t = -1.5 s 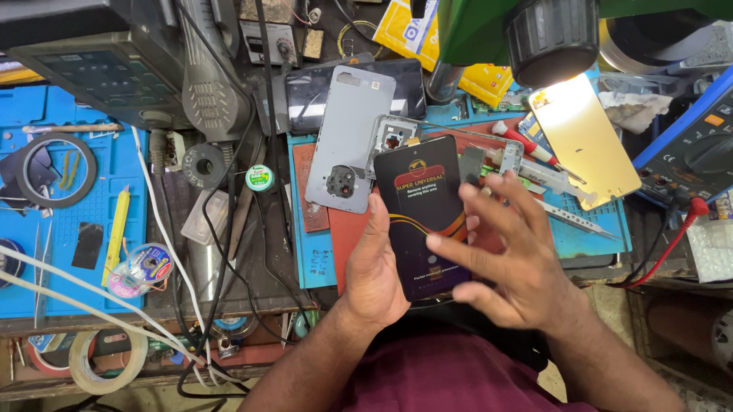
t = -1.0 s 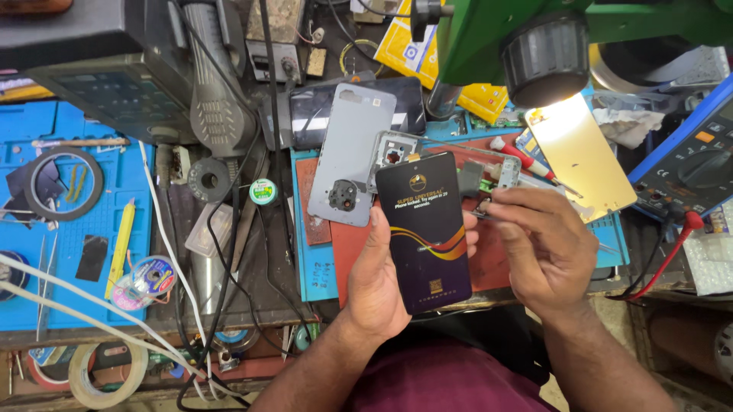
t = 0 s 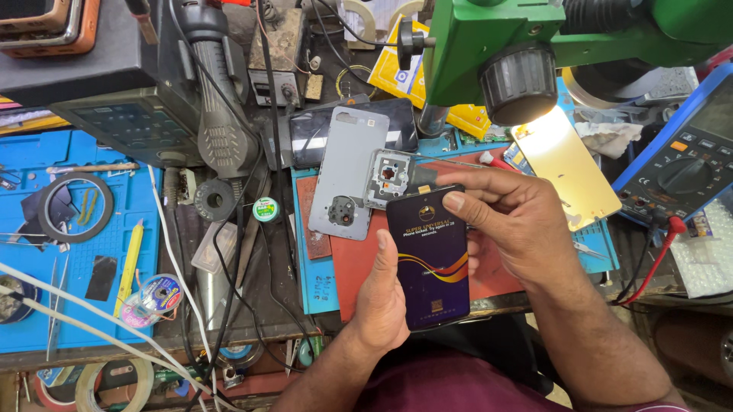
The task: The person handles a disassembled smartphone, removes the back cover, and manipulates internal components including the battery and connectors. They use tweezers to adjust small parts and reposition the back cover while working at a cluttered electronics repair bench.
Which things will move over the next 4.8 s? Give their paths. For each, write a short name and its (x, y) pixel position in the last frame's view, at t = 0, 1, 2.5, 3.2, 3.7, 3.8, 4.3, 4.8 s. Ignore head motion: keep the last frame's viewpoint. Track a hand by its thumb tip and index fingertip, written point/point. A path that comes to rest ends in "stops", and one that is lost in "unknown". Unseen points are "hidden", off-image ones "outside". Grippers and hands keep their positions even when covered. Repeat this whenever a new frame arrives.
disassembled smartphone with loose display: (429, 259) (423, 250) (714, 173) outside (715, 355) outside (519, 329) (500, 373)
left hand: (377, 233)/(451, 229) (371, 222)/(444, 217) (691, 140)/(699, 115) outside outside/(726, 209) unknown
right hand: (452, 201)/(441, 186) (461, 189)/(451, 169) outside/(732, 108) outside outside/(706, 224) outside outside (557, 348)/(557, 310)

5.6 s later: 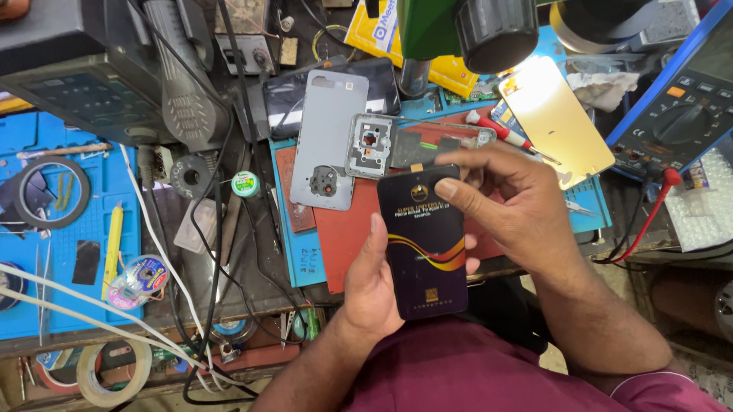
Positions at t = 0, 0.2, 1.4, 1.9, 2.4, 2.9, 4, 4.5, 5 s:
disassembled smartphone with loose display: (424, 243) (392, 214) (354, 209) (350, 214) (436, 238) (403, 255) (384, 307) (385, 301) (380, 295)
left hand: (369, 215)/(442, 207) (340, 193)/(403, 168) (302, 195)/(363, 166) (324, 248)/(336, 169) (433, 292)/(380, 193) (372, 301)/(335, 211) (284, 316)/(330, 231) (284, 300)/(330, 225) (290, 296)/(338, 226)
right hand: (453, 187)/(448, 165) (454, 212)/(445, 190) (513, 223)/(463, 253) (388, 297)/(409, 197) (416, 296)/(423, 223) (421, 299)/(397, 249) (405, 384)/(465, 264) (403, 384)/(460, 266) (402, 381)/(455, 265)

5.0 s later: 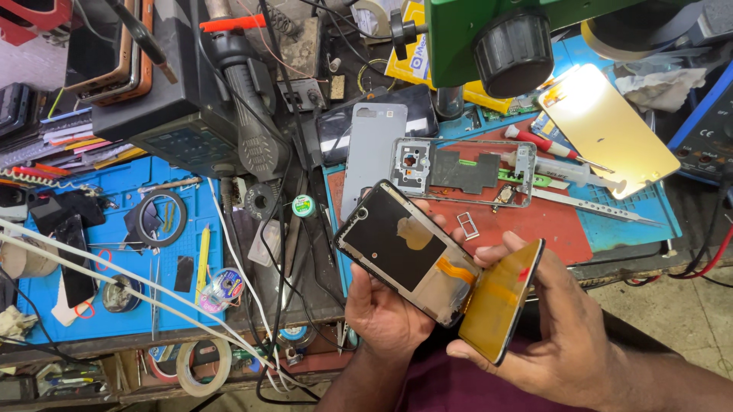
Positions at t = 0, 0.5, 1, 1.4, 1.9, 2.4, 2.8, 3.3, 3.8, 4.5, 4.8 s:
disassembled smartphone with loose display: (435, 267) (491, 247) (551, 239) (545, 269) (546, 274) (508, 274) (525, 262) (533, 248) (525, 244) (400, 261) (394, 258)
left hand: (350, 266)/(393, 204) (458, 287)/(450, 200) (557, 296)/(510, 183) (546, 222)/(551, 201) (562, 223)/(556, 206) (500, 219)/(494, 204) (415, 185)/(409, 178) (391, 209)/(385, 208) (383, 210)/(385, 208) (341, 283)/(403, 213) (332, 263)/(396, 202)
right hand: (460, 354)/(512, 233) (469, 309)/(490, 223) (497, 299)/(498, 227) (527, 334)/(500, 234) (519, 333)/(500, 241) (499, 334)/(480, 239) (521, 327)/(493, 220) (521, 309)/(503, 212) (508, 307)/(495, 211) (409, 326)/(440, 218) (406, 319)/(434, 228)

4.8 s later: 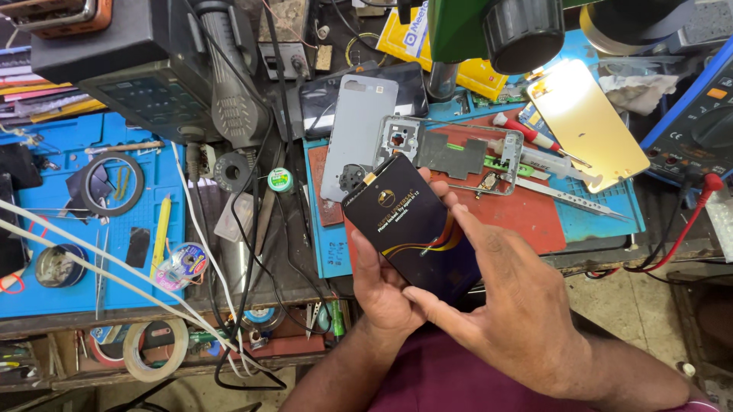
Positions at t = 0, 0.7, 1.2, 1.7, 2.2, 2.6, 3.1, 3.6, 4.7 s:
disassembled smartphone with loose display: (412, 232) (414, 255) (418, 265) (371, 230) (384, 214) (403, 224) (437, 248) (405, 218) (394, 203)
left hand: (347, 234)/(414, 174) (346, 233)/(440, 198) (359, 226)/(456, 217) (309, 214)/(382, 175) (307, 221)/(384, 162) (337, 204)/(423, 185) (389, 215)/(465, 204) (350, 194)/(407, 155) (343, 175)/(397, 140)
right hand: (419, 298)/(462, 200) (454, 199)/(452, 157) (430, 192)/(422, 188) (400, 269)/(416, 219) (405, 281)/(431, 237) (440, 252)/(465, 209) (455, 216)/(449, 203) (493, 189)/(469, 173) (436, 293)/(422, 256)

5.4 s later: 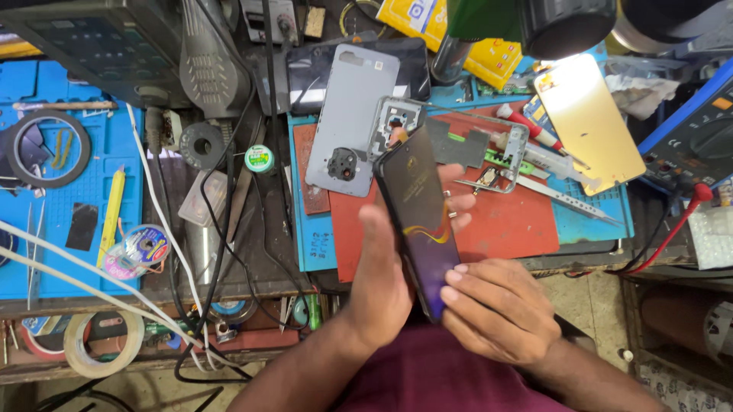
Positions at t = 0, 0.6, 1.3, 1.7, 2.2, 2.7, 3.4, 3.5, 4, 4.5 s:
disassembled smartphone with loose display: (420, 222) (455, 199) (430, 212) (431, 209) (425, 208) (417, 198) (409, 205) (409, 205) (417, 204) (417, 207)
left hand: (359, 212)/(408, 148) (436, 238)/(378, 158) (375, 209)/(451, 178) (378, 205)/(458, 180) (375, 201)/(450, 171) (368, 192)/(441, 165) (360, 200)/(434, 182) (359, 200)/(433, 182) (370, 199)/(441, 187) (368, 208)/(421, 189)
right hand: (446, 294)/(455, 286) (496, 271)/(502, 243) (454, 296)/(467, 253) (445, 282)/(454, 232) (502, 222)/(518, 216) (505, 293)/(479, 255) (436, 337)/(432, 288) (431, 334)/(429, 285) (427, 303)/(417, 232) (402, 238)/(407, 155)

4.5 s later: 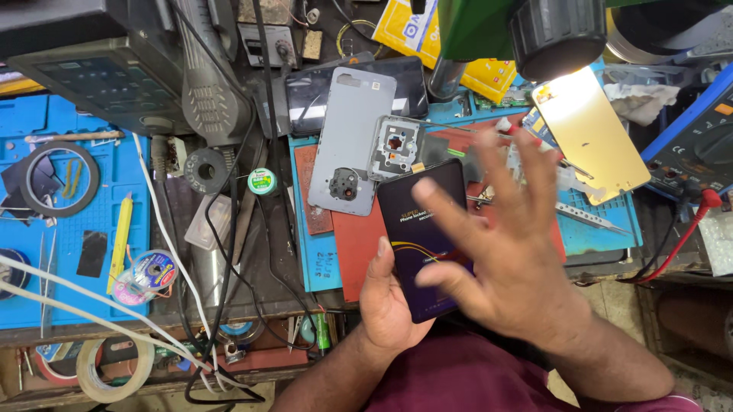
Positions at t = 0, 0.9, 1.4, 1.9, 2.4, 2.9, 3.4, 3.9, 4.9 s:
disassembled smartphone with loose display: (428, 240) (425, 243) (417, 249) (409, 250) (531, 294) (521, 282) (517, 284) (539, 304) (519, 300)
left hand: (378, 242)/(432, 222) (383, 267)/(435, 225) (374, 269)/(425, 236) (359, 262)/(436, 225) (531, 369)/(518, 268) (519, 357)/(467, 242) (518, 355)/(451, 245) (523, 333)/(505, 285) (505, 332)/(502, 274)
right hand: (415, 281)/(416, 194) (393, 317)/(396, 227) (388, 324)/(394, 236) (400, 348)/(407, 279) (569, 378)/(566, 209) (548, 339)/(562, 202) (545, 355)/(563, 227) (596, 342)/(613, 268) (576, 326)/(589, 300)

